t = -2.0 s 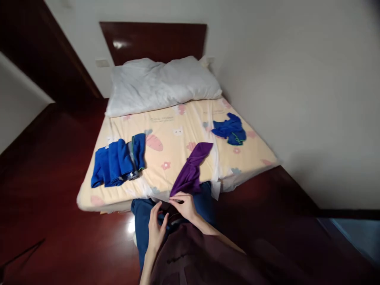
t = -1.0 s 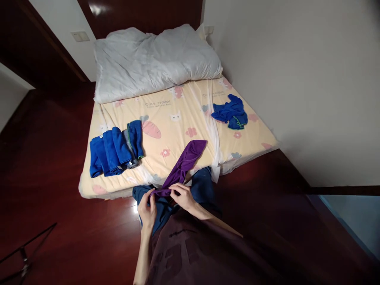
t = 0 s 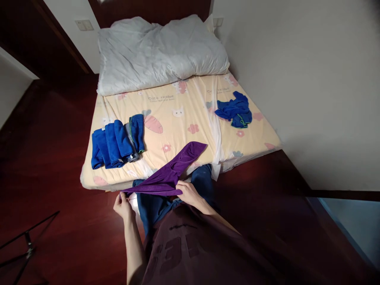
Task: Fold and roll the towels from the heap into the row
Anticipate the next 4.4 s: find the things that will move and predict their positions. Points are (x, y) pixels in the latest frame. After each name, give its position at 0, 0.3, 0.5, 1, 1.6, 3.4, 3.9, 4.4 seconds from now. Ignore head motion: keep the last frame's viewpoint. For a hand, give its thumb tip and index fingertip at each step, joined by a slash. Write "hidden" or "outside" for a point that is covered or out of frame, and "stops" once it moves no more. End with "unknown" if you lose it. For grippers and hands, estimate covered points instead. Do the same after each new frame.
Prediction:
purple towel: (172, 171) (174, 172) (173, 172) (172, 172) (171, 170) (165, 191) (205, 154) (219, 156)
left hand: (124, 191)/(126, 192) (146, 196)/(144, 192) (168, 200)/(167, 189) (169, 198)/(173, 197) (132, 220)/(130, 216) unknown
right hand: (177, 190)/(177, 195) (182, 193)/(179, 196) (174, 198)/(171, 198) (175, 193)/(172, 191) (155, 185)/(154, 178) (242, 162)/(244, 161) (281, 123)/(272, 125) (304, 133)/(296, 133)

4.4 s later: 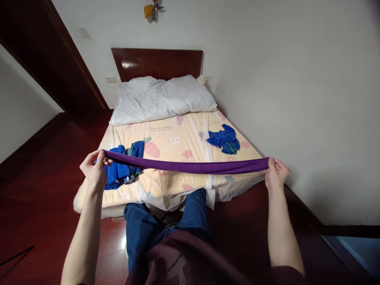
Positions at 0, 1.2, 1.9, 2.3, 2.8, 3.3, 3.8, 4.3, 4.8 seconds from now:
left hand: (104, 150)/(104, 150) (147, 148)/(145, 147) (151, 181)/(148, 176) (145, 187)/(143, 186) (160, 174)/(158, 169) (170, 170)/(167, 164) stops
right hand: (272, 158)/(269, 158) (214, 143)/(216, 145) (208, 162)/(208, 158) (223, 173)/(225, 169) (222, 166)/(221, 163) (195, 148)/(193, 147) (167, 151)/(169, 152) (167, 149)/(167, 151) unknown

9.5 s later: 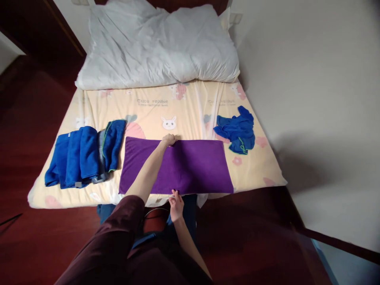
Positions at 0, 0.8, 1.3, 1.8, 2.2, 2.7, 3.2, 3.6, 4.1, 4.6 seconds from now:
purple towel: (176, 166) (184, 151) (157, 163) (149, 174) (153, 179) (142, 179) (124, 214) (136, 245) (136, 156) (157, 173)
left hand: (177, 140)/(173, 140) (128, 86)/(131, 102) outside/(24, 67) outside/(22, 85) (33, 114)/(40, 120) (13, 123)/(34, 96) outside/(20, 157) (42, 215)/(60, 186) (48, 155)/(61, 131) (128, 198)/(127, 195)

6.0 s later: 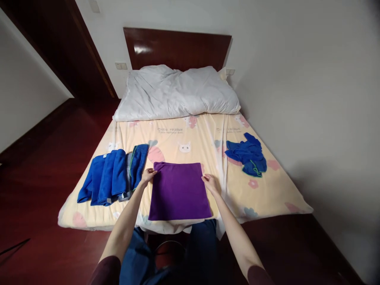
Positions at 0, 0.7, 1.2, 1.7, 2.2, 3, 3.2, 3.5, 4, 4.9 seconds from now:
left hand: (158, 172)/(155, 171) (159, 166)/(154, 162) (159, 165)/(162, 163) (159, 162)/(159, 162) (168, 170)/(168, 162) (159, 193)/(157, 182) (162, 215)/(163, 202) (149, 224)/(154, 214) (155, 217)/(163, 207) (152, 207)/(155, 203)
right hand: (202, 177)/(202, 176) (197, 166)/(198, 165) (197, 164)/(194, 162) (202, 162)/(199, 162) (186, 173)/(186, 166) (198, 190)/(201, 181) (193, 212)/(194, 199) (203, 221)/(201, 210) (205, 217)/(200, 207) (212, 212)/(206, 202)

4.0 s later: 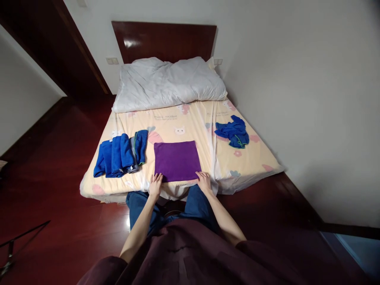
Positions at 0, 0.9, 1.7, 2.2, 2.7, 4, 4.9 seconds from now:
left hand: (159, 183)/(165, 175) (156, 175)/(158, 173) (155, 172)/(155, 173) (154, 172)/(154, 172) (159, 179)/(158, 172) (159, 175)/(166, 168) (154, 182)/(157, 178)
right hand: (199, 179)/(194, 172) (204, 175)/(199, 169) (202, 165)/(201, 168) (202, 165)/(200, 167) (197, 170)/(197, 166) unknown

